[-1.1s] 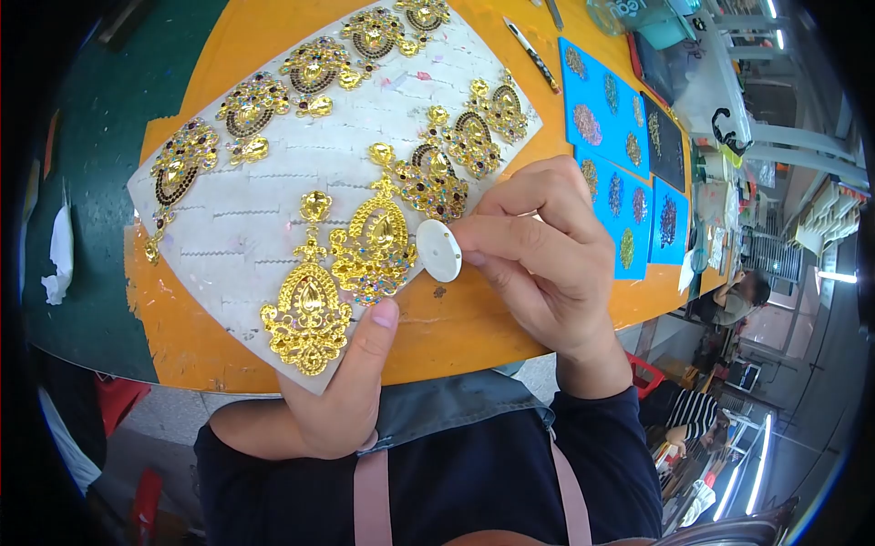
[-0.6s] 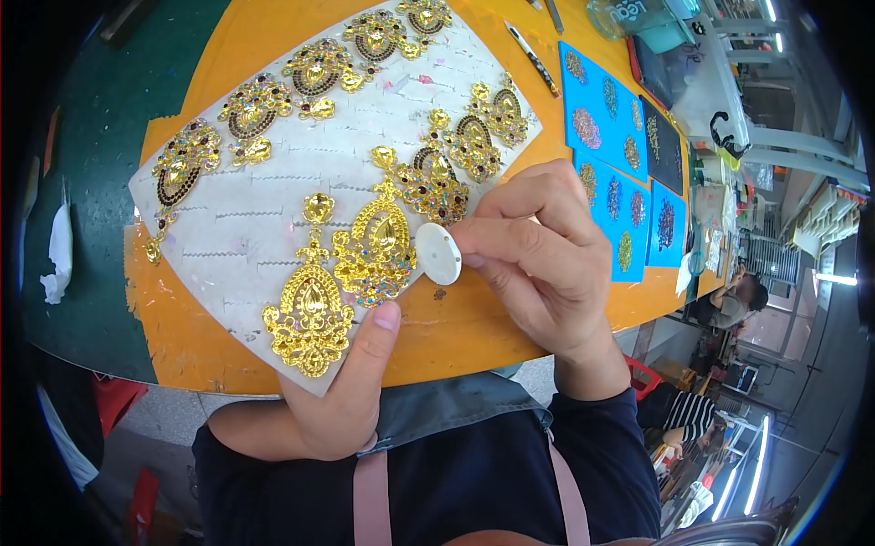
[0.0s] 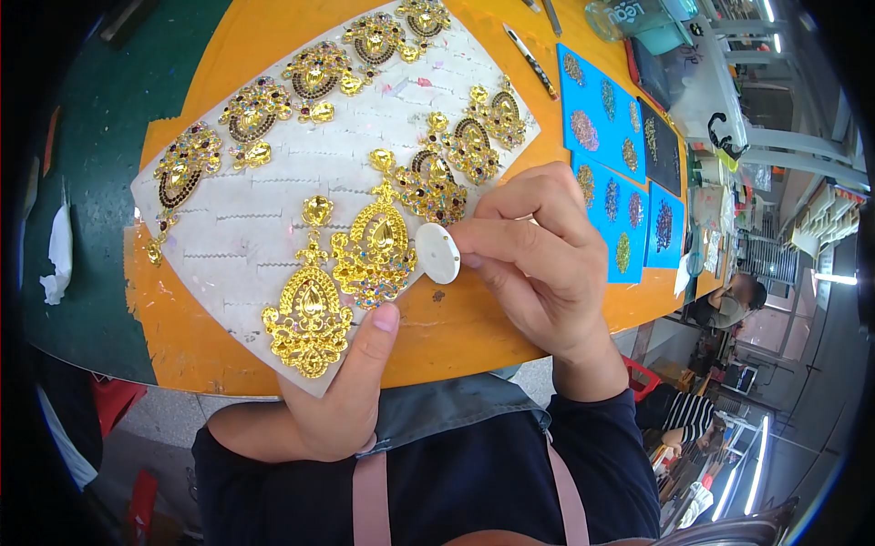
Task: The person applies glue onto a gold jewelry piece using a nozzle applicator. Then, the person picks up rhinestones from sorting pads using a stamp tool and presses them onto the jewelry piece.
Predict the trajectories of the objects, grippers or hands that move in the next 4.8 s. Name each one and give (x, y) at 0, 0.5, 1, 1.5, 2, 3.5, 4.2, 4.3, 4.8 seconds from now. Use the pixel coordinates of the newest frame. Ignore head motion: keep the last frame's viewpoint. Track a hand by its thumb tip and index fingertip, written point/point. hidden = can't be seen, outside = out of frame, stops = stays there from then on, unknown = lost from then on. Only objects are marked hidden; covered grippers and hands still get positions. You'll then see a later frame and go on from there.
white board with gold jewelry pieces: (330, 175) (329, 175) (327, 175) (328, 175) (328, 175) (329, 173) (353, 151) (356, 147) (343, 132)
white round-headed stamp tool: (437, 254) (436, 246) (433, 247) (453, 249) (440, 250) (436, 262) (556, 256) (552, 265) (655, 270)
left hand: (382, 312)/(368, 261) (384, 312)/(371, 266) (381, 313)/(368, 268) (381, 311)/(369, 266) (383, 311)/(374, 267) (380, 313)/(367, 264) (368, 315)/(309, 227) (359, 314)/(305, 230) (305, 291)/(297, 235)
right hand: (455, 262)/(449, 238) (454, 257)/(451, 229) (448, 255)/(444, 231) (460, 260)/(462, 233) (458, 255)/(454, 234) (468, 282)/(453, 247) (543, 264)/(558, 232) (550, 278)/(553, 244) (652, 280)/(664, 270)

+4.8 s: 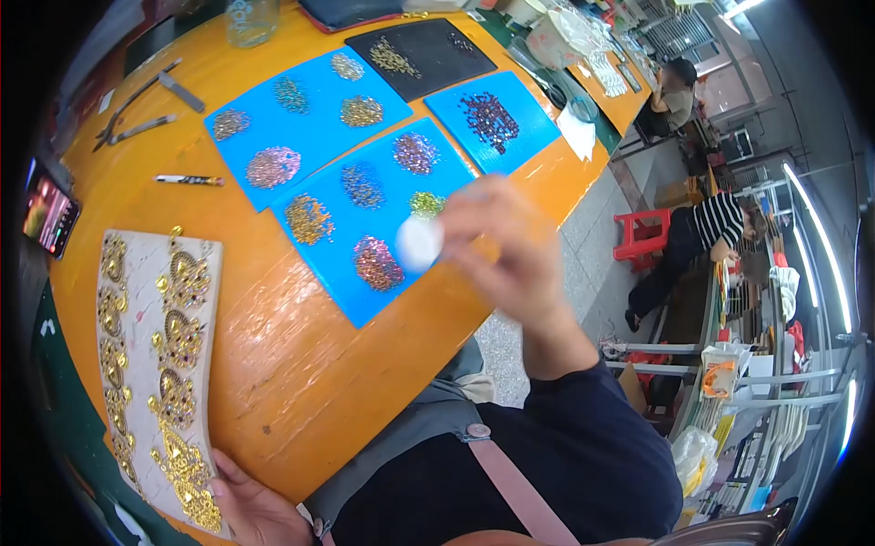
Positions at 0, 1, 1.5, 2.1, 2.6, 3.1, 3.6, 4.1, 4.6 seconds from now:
white board with gold jewelry pieces: (150, 375) (140, 374) (156, 374) (137, 421) (139, 429) (140, 429) (141, 424) (143, 416) (141, 416)
white round-headed stamp tool: (418, 243) (469, 222) (342, 328) (209, 432) (213, 443) (218, 438) (220, 440) (216, 377) (230, 268)
left hand: (209, 477)/(189, 445) (191, 485)/(175, 454) (222, 481)/(187, 454) (237, 479)/(177, 448) (232, 475)/(209, 451) (234, 474)/(211, 452) (241, 475)/(192, 449) (246, 487)/(203, 450) outside
right hand: (432, 254)/(427, 235) (480, 226)/(478, 219) (359, 324)/(341, 319) (222, 428)/(198, 424) (227, 436)/(200, 434) (232, 424)/(206, 428) (232, 437)/(207, 434) (232, 386)/(201, 383) (231, 322)/(201, 290)

